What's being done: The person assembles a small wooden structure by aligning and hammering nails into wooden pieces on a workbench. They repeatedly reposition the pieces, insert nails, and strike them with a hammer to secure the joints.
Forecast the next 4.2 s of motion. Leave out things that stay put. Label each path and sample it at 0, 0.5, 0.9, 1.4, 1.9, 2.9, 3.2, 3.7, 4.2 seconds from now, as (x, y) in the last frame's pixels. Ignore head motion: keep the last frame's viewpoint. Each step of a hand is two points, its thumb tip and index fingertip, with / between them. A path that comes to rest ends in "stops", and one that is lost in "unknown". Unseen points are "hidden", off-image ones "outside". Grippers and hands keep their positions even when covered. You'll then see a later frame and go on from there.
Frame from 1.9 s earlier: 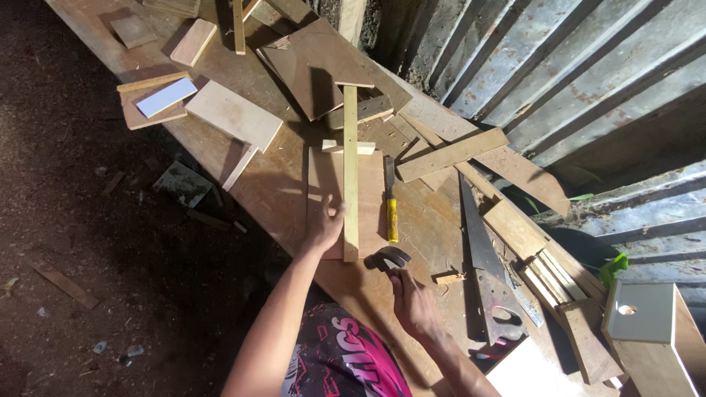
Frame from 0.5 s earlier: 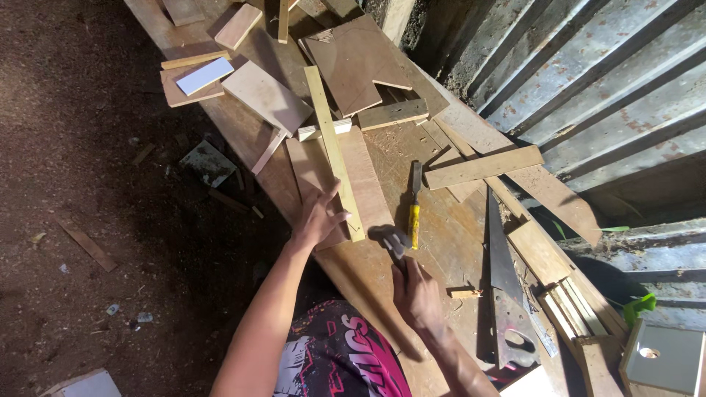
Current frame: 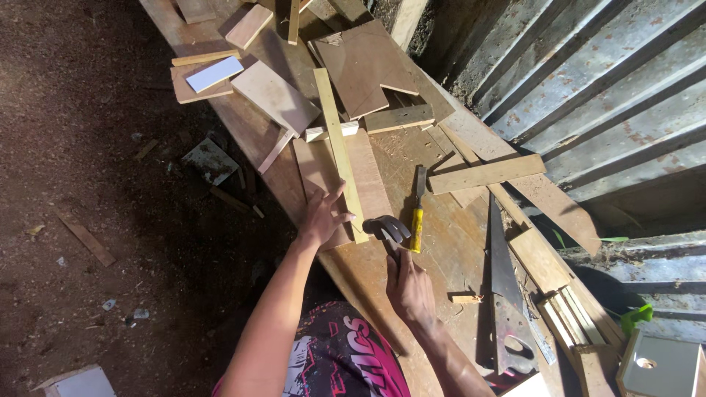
claw hammer: (398, 254) (394, 254) (394, 251) (388, 252) (389, 255) (427, 261) (415, 261) (410, 261) (388, 256)
plywood panel with nailed strip and block: (342, 180) (341, 180) (340, 180) (340, 177) (343, 182) (338, 179) (339, 179) (342, 167) (340, 164)
left hand: (354, 219)/(343, 181) (356, 217)/(344, 180) (356, 220)/(344, 182) (354, 215)/(345, 180) (354, 221)/(344, 184) (351, 218)/(339, 181) (357, 223)/(338, 179) (341, 231)/(332, 205) (336, 231)/(347, 199)
right hand: (390, 259)/(397, 254) (387, 258)/(392, 258) (386, 252)/(393, 250) (381, 253)/(390, 251) (385, 256)/(393, 249) (413, 269)/(414, 261) (409, 270)/(416, 263) (405, 276)/(405, 279) (385, 265)/(392, 268)

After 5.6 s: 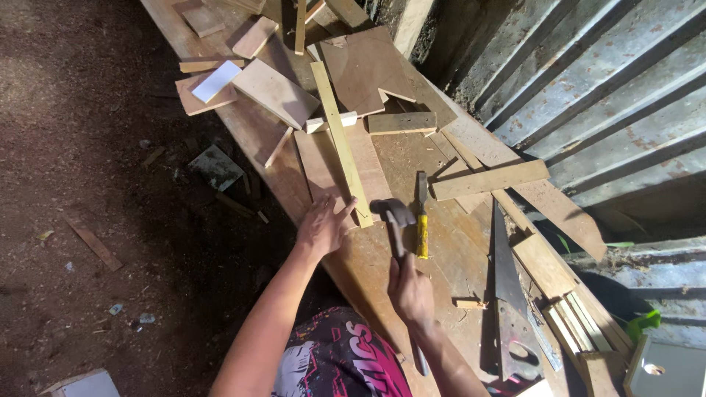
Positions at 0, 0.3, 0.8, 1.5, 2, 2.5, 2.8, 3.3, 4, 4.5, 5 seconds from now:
claw hammer: (402, 256) (415, 245) (396, 248) (426, 232) (395, 252) (430, 253) (385, 254) (409, 254) (454, 244) (408, 272) (415, 277)
left hand: (349, 233)/(354, 200) (346, 231)/(353, 198) (344, 230)/(351, 197) (342, 229)/(350, 196) (340, 226)/(349, 195) (343, 230)/(336, 184) (342, 230)/(333, 184) (342, 231)/(334, 186) (343, 228)/(333, 185) (340, 229)/(335, 188) (363, 180)/(333, 167)
right hand: (393, 263)/(405, 255) (409, 258)/(415, 258) (391, 256)/(397, 255) (418, 254)/(423, 260) (386, 256)/(396, 259) (414, 253)/(424, 254) (383, 262)/(392, 262) (397, 263)/(410, 259) (425, 254)/(431, 257) (404, 279)/(412, 282) (410, 283)/(415, 290)

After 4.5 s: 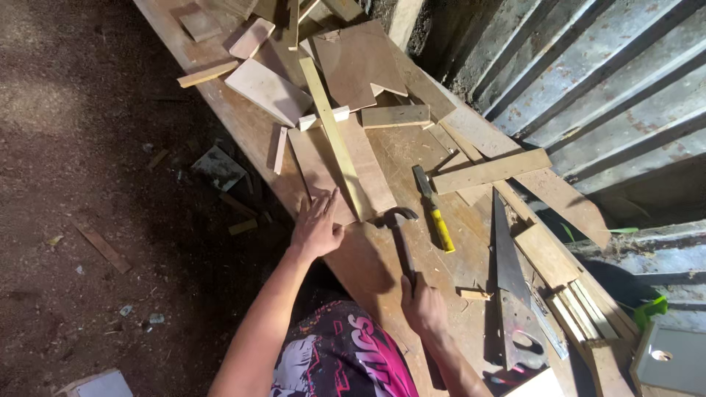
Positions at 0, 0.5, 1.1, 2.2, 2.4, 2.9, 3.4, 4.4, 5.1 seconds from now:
claw hammer: (407, 268) (415, 273) (438, 251) (441, 271) (450, 271) (453, 227) (413, 214) (387, 212) (402, 184)
yellow-handled chisel: (434, 210) (434, 210) (457, 203) stops
left hand: (339, 227)/(333, 186) (361, 178)/(331, 166) (333, 200)/(316, 189) (348, 228)/(333, 189) (344, 228)/(349, 200) (352, 221)/(335, 188) (415, 246)/(407, 242) (342, 219)/(320, 191) (350, 236)/(319, 186)
right hand: (403, 276)/(411, 279) (410, 280)/(415, 286) (426, 255)/(430, 268) (435, 287)/(450, 282) (451, 287)/(461, 277) (459, 238)/(454, 235) (397, 219)/(389, 197) (336, 141)/(345, 157) (404, 105)/(405, 118)

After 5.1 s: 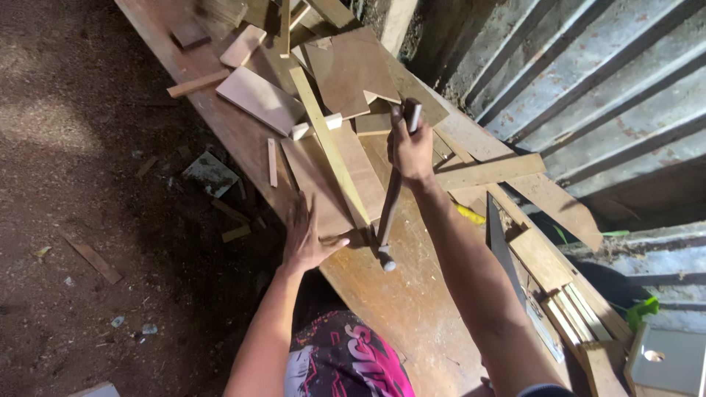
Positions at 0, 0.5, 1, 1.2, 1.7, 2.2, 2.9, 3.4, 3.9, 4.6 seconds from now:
claw hammer: (394, 193) (412, 215) (434, 245) (439, 246) (443, 249) (444, 256) (440, 257) (443, 255) (460, 294) (411, 315)
plywood panel with nailed strip and block: (334, 171) (347, 168) (357, 155) (366, 149) (356, 119) (372, 122) (335, 123) (333, 133) (326, 188) (318, 227)
left hand: (344, 244)/(311, 194) (337, 218)/(331, 200) (358, 189)/(351, 176) (354, 182)/(354, 172) (320, 144)/(316, 137) (326, 127)/(324, 124) (288, 99)/(288, 102) (276, 104)/(275, 104) (341, 92)/(324, 102) (368, 190)/(358, 164)
right hand: (394, 113)/(396, 126) (432, 152)/(428, 161) (477, 207)/(470, 220) (487, 210)/(480, 222) (495, 217)/(488, 228) (491, 227)/(483, 237) (484, 230)/(476, 238) (470, 230)/(463, 238) (526, 303)/(477, 296) (418, 337)/(405, 338)

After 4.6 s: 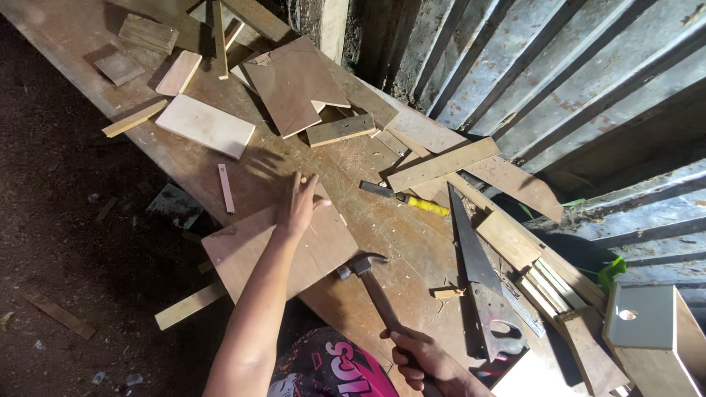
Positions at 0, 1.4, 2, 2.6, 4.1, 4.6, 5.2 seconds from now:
claw hammer: (386, 314) (389, 244) (399, 224) (401, 230) (379, 269) (397, 269) (427, 276)
plywood panel with nailed strip and block: (278, 245) (282, 254) (282, 254) (280, 256) (280, 256) (287, 249) (324, 234)
left hand: (328, 198)/(314, 174) (329, 247)/(311, 215) (329, 247)/(309, 213) (327, 245)/(307, 214) (201, 288)/(182, 259) (240, 295)/(216, 279) (279, 277)/(273, 271)
right hand: (395, 335)/(384, 339) (394, 271)/(399, 271) (399, 257)/(401, 265) (402, 259)/(406, 266) (381, 283)/(390, 276) (400, 275)/(397, 289) (430, 278)/(422, 294)

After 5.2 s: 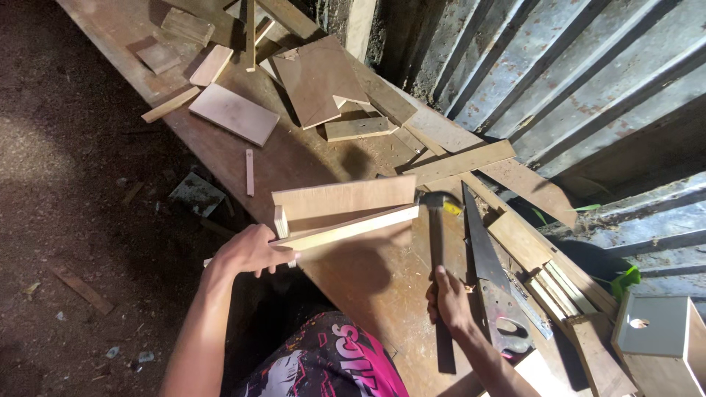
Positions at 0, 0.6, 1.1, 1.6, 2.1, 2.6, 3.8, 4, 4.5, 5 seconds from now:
claw hammer: (438, 265) (442, 284) (433, 285) stops
left hand: (295, 256)/(289, 251) (295, 231)/(285, 210) (356, 240)/(366, 203) (367, 253)/(367, 222) (379, 252)/(372, 236) (376, 248)/(372, 241) (366, 235)/(367, 223) (373, 259)/(374, 244) (377, 274)/(369, 264) (376, 266)/(370, 263)
right hand: (440, 269)/(431, 284) (433, 294)/(440, 300) (423, 293)/(442, 307) (424, 291)/(438, 305) (420, 288)/(437, 298) (430, 287)/(436, 299) (448, 275)/(448, 272) (396, 271)/(400, 266) (383, 268)/(385, 260) (385, 273)/(386, 267)

